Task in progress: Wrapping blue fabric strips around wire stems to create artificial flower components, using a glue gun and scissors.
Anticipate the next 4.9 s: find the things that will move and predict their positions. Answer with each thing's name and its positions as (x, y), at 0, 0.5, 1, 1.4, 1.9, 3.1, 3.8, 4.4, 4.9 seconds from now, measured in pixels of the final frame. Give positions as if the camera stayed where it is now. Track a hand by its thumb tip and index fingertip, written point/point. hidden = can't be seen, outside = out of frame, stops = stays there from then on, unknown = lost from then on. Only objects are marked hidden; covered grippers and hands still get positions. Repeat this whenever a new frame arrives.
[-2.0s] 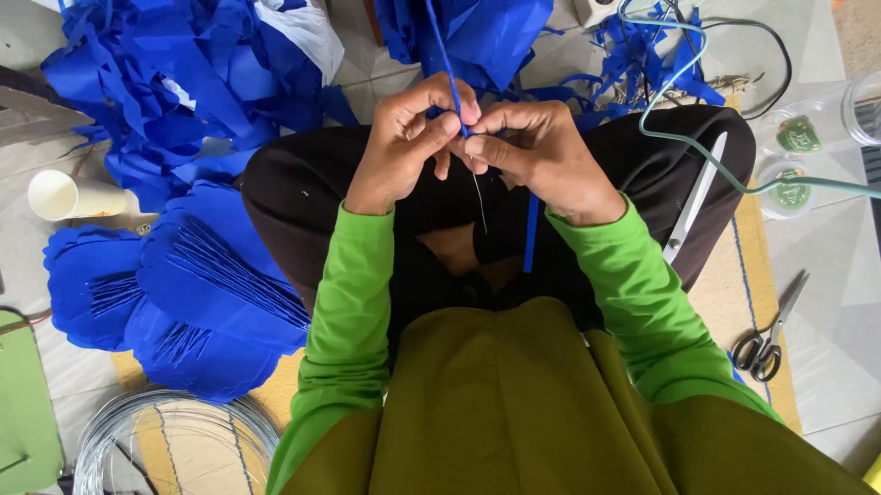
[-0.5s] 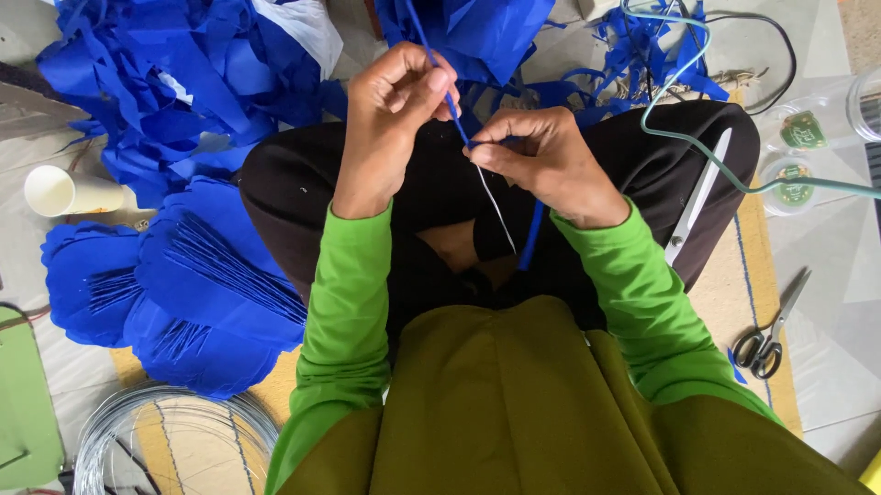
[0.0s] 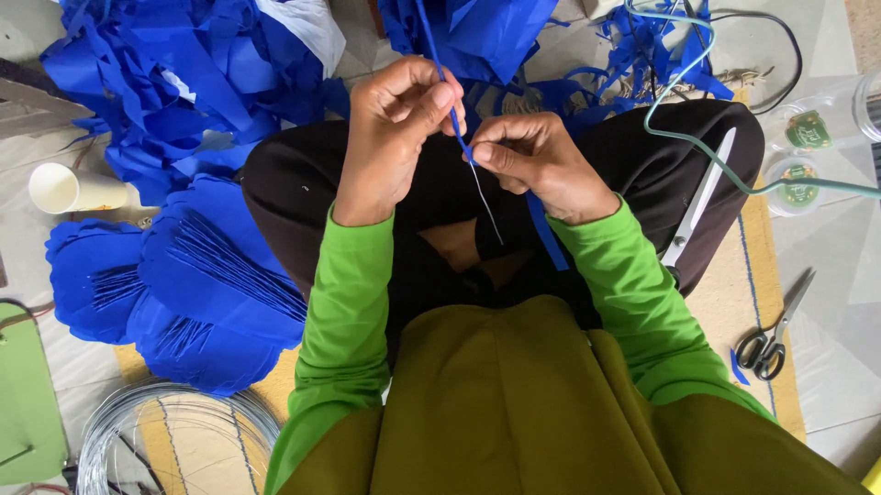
blue-wrapped wire stem: (452, 110) (454, 109) (468, 111) (459, 112) (467, 107) (450, 113) (468, 95) (466, 110) (476, 105)
blue fabric strip: (542, 227) (512, 234) (527, 236) (544, 232) (525, 240) (545, 232) (497, 229) (549, 232) (523, 224)
left hand: (456, 85)/(456, 103) (448, 69)/(442, 78) (479, 137)/(496, 121) (475, 158)/(486, 133) (479, 131)/(477, 109) (466, 123)/(460, 136) (475, 106)/(477, 110) (479, 118)/(483, 117) (479, 116)/(481, 106)
right hand: (475, 152)/(469, 160) (469, 139)/(472, 139) (479, 135)/(482, 148) (483, 143)/(476, 147) (476, 139)/(476, 127) (480, 144)/(473, 147) (478, 129)/(485, 140) (481, 146)/(469, 137) (477, 134)/(484, 152)

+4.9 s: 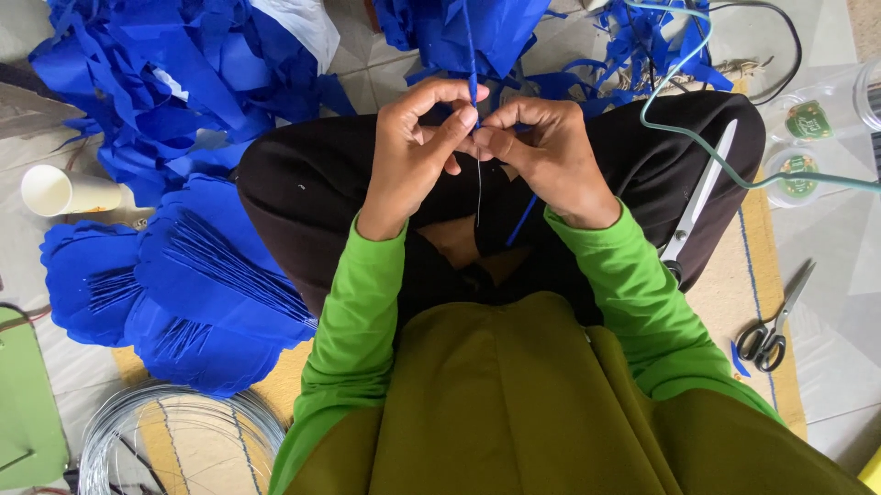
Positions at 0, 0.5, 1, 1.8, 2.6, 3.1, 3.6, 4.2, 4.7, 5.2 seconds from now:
blue-wrapped wire stem: (474, 99) (456, 97) (437, 100) (448, 100) (453, 101) (449, 103) (448, 103) (458, 96) (465, 96) (469, 102)
blue fabric strip: (523, 220) (505, 216) (537, 230) (519, 228) (523, 228) (529, 228) (545, 222) (479, 129) (530, 206) (525, 204)
left hand: (476, 110)/(479, 100) (453, 67)/(455, 70) (422, 61)/(427, 70) (443, 105)/(450, 102) (456, 95)/(460, 112) (451, 97)/(457, 112) (454, 103)/(454, 117) (463, 99)/(469, 108) (468, 103)/(476, 110) (419, 85)/(456, 75)
right hand: (474, 128)/(482, 147) (484, 134)/(488, 142) (486, 142)/(485, 153) (478, 136)/(484, 152) (491, 132)/(490, 137) (492, 127)/(491, 126) (493, 127)/(494, 121) (474, 141)/(464, 93) (473, 129)/(474, 134) (477, 130)/(481, 135)

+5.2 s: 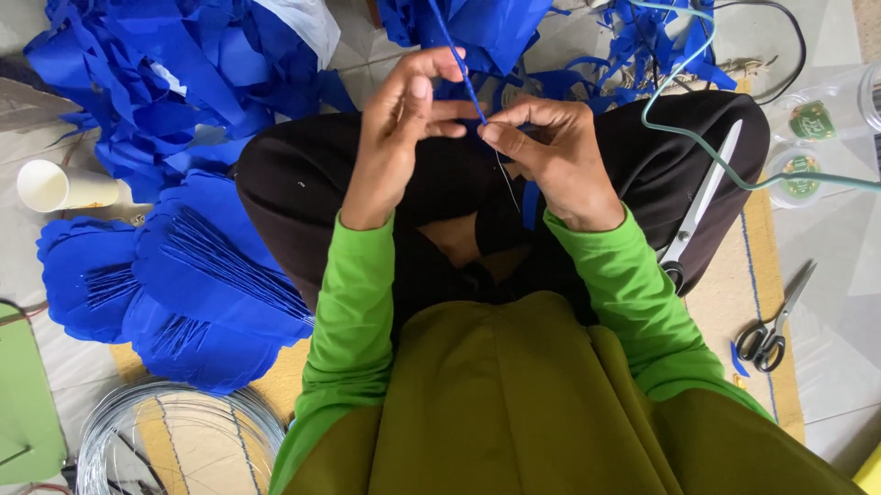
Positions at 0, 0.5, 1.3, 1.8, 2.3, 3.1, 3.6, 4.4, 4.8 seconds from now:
blue-wrapped wire stem: (474, 99) (462, 97) (466, 93) (454, 65) (399, 15) outside outside (427, 2) (434, 2)
blue fabric strip: (530, 203) (526, 204) (545, 196) (490, 103) (460, 83) (438, 32) (465, 48) (470, 68) (475, 68)
orange glue gun: hidden hidden hidden hidden hidden outside (620, 62) (605, 83) (610, 83)
left hand: (424, 81)/(461, 71) (470, 97)/(474, 104) (470, 79)/(470, 98) (461, 59)/(463, 75) (419, 42)/(432, 53) outside/(406, 4) outside/(431, 11) (440, 2)/(444, 21) (446, 5)/(451, 21)
right hand: (481, 128)/(485, 133) (476, 124)/(479, 138) (488, 116)/(479, 113) (498, 90)/(493, 83) outside outside (596, 99)/(592, 100) (584, 121)/(603, 123) (586, 123)/(603, 123)

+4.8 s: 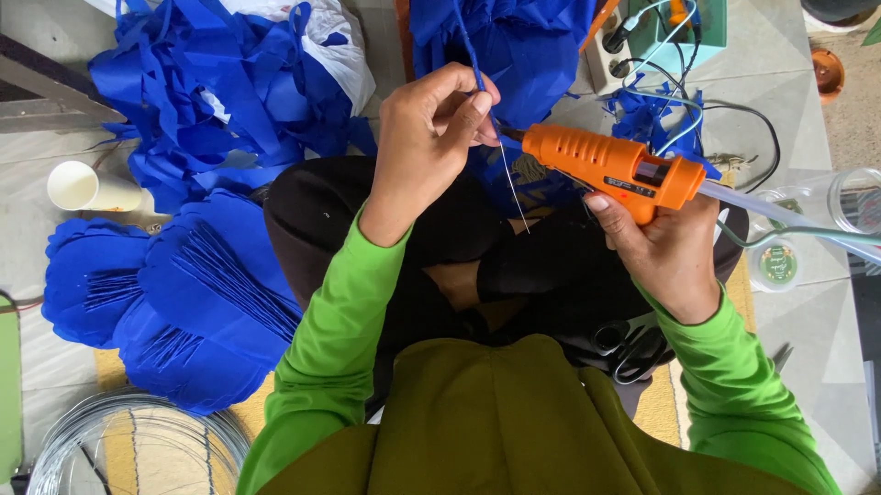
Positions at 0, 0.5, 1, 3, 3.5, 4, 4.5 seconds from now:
blue-wrapped wire stem: (482, 89) (481, 90) (479, 87) (446, 59) (473, 88) (472, 90) (479, 102)
blue fabric strip: (508, 143) (508, 147) (509, 151) (491, 117) (515, 135) (500, 207) (488, 224)
left hand: (492, 94)/(493, 105) (494, 91)/(492, 105) (492, 90)/(493, 98) (463, 71)/(465, 90) (486, 90)/(488, 107) (481, 89)/(490, 90) (475, 96)/(495, 78)
right hand: (594, 198)/(607, 199) (597, 204)/(614, 176) (597, 212)/(616, 186) (582, 50)/(535, 33) (511, 133)/(503, 139) (524, 134)/(510, 134) (520, 137)/(507, 142)

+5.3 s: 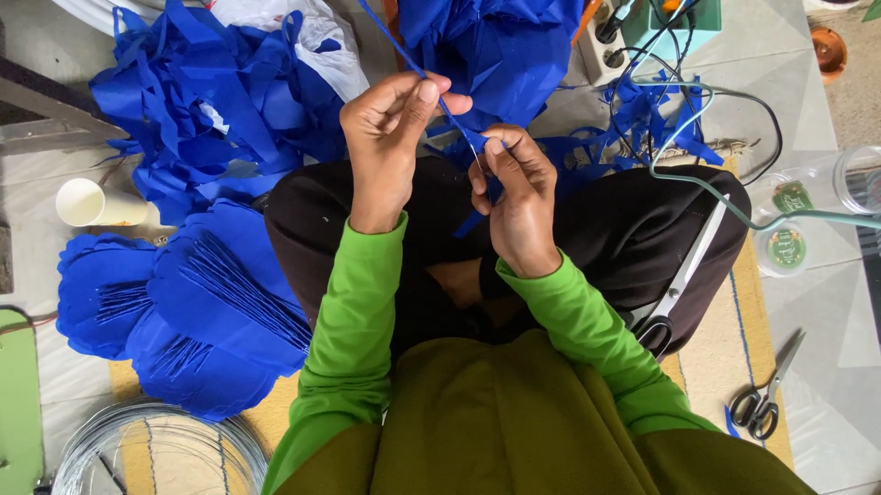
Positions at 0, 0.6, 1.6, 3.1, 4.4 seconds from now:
blue-wrapped wire stem: (445, 107) (442, 108) (442, 113) (474, 105) (485, 115)
blue fabric strip: (468, 224) (467, 150) (472, 221) (500, 211) (529, 164)
left hand: (434, 85)/(448, 84) (441, 77)/(438, 96) (430, 93)/(436, 74) (454, 73)/(462, 85) (483, 117)/(486, 108)
right hand: (489, 143)/(481, 146) (479, 157)/(472, 144) (490, 156)/(479, 143) (508, 149)/(505, 133) (504, 146)/(502, 141)

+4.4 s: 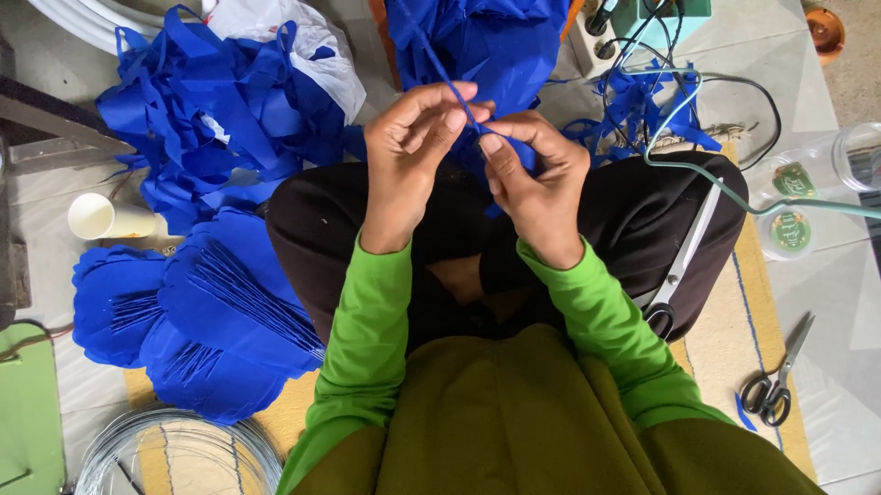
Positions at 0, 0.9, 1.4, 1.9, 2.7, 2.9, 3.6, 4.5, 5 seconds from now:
blue-wrapped wire stem: (465, 107) (450, 99) (440, 111) (444, 107) (452, 128) (455, 127) (440, 141) (456, 139) (461, 133)
blue fabric strip: (512, 154) (501, 166) (504, 218) (499, 232) (501, 178) (501, 175) (496, 224) (497, 244) (496, 184)
left hand: (463, 109)/(465, 101) (458, 101)/(452, 114) (448, 123)/(479, 99) (380, 128)/(413, 139) (462, 135)/(456, 138) (457, 137)/(468, 134) (434, 123)/(432, 136) (470, 160)/(477, 154) (467, 146)/(465, 144)
right hand: (486, 137)/(485, 133) (479, 141)/(481, 133) (477, 143)/(479, 148) (479, 154)/(475, 152) (473, 156)/(472, 153) (477, 157)/(478, 154) (464, 171)/(468, 168) (475, 170)/(473, 171) (480, 168)/(476, 163)

